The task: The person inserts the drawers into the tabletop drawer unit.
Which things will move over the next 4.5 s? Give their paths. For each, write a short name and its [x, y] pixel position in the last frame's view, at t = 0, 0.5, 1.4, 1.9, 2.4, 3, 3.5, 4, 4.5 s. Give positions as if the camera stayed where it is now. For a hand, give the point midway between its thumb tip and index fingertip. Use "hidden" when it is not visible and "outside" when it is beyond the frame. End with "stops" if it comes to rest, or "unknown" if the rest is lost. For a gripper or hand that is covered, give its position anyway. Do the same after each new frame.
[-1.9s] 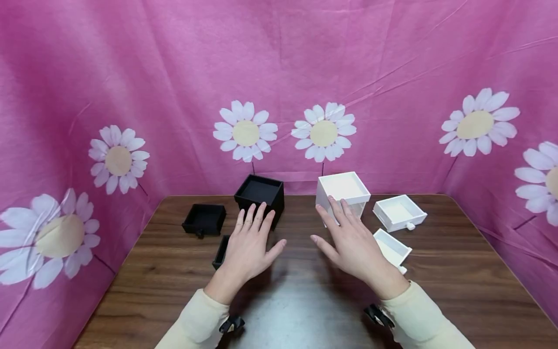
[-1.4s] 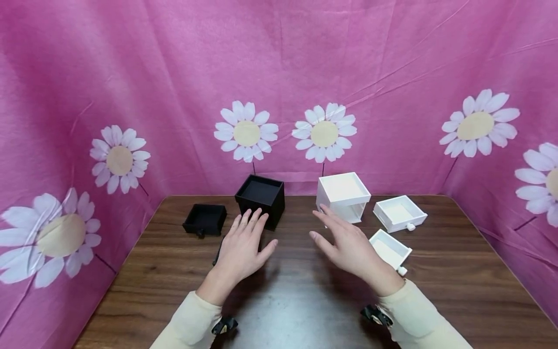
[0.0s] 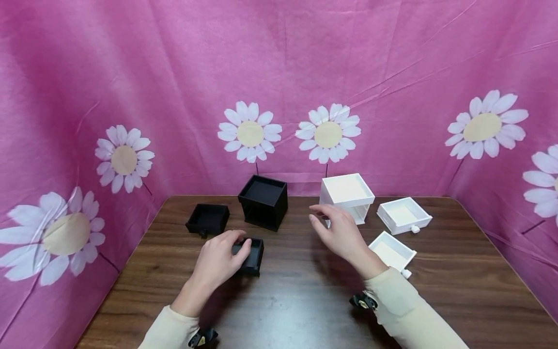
left hand: [252, 240] [243, 247] [235, 263] [235, 270] [238, 277] [243, 282] stops
right hand: [317, 214] [309, 209] [299, 205] [295, 199] [290, 196] [288, 190] stops

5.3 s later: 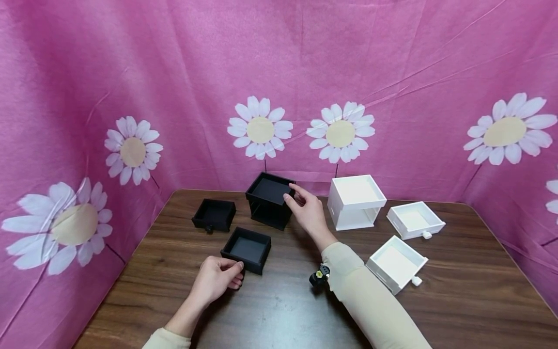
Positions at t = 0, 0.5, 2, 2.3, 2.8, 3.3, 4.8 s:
black drawer with knob: [247, 249] [250, 242] [259, 229] [260, 229] [260, 230] [261, 227] [262, 225]
left hand: [247, 271] [251, 262] [259, 247] [260, 247] [260, 247] [262, 246] [264, 242]

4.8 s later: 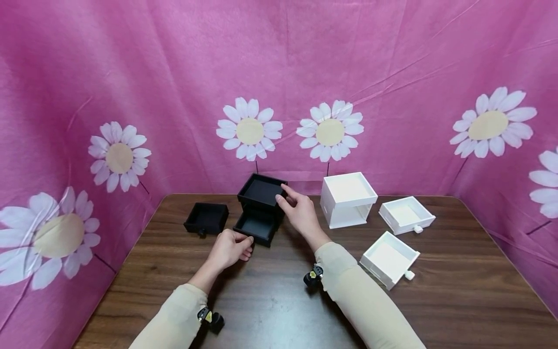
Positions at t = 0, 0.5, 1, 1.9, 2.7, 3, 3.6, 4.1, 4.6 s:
left hand: [257, 244] [260, 240] [261, 238] [264, 230] [265, 227] [262, 227] [242, 231] [222, 234] [215, 238]

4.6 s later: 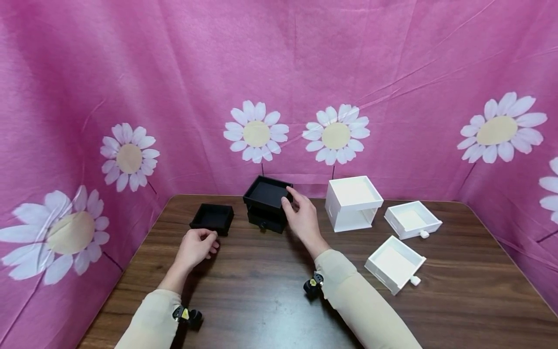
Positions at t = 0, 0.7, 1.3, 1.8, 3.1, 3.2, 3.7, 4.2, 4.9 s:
black drawer with knob: [212, 219] [212, 219] [212, 219] [212, 220] [213, 223] [213, 223] [213, 224] [218, 227] [236, 226]
left hand: [220, 238] [213, 240] [210, 241] [211, 238] [211, 238] [211, 238] [210, 240] [215, 243] [233, 245]

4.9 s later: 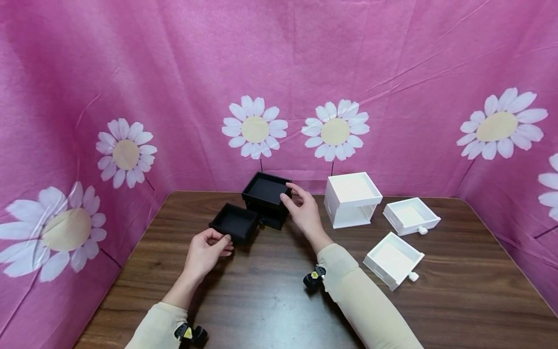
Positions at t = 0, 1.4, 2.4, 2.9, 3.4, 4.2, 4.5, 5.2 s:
black drawer with knob: [235, 223] [250, 221] [254, 221] [253, 221] [255, 220] [257, 218] [258, 216] [260, 212]
left hand: [231, 242] [250, 241] [253, 240] [252, 240] [254, 238] [255, 238] [257, 234] [259, 226]

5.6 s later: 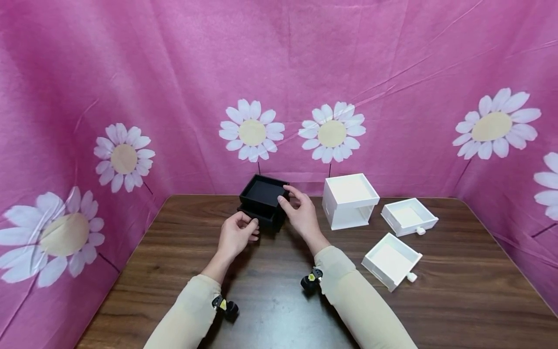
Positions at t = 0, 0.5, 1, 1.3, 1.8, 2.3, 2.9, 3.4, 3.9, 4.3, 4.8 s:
left hand: [259, 225] [262, 221] [264, 218] [264, 217] [264, 217] [261, 222] [269, 232] [284, 235] [301, 235] [308, 230] [317, 223]
right hand: [287, 192] [287, 192] [287, 192] [286, 192] [286, 192] [287, 192] [294, 200] [301, 207] [314, 213] [325, 218] [342, 222]

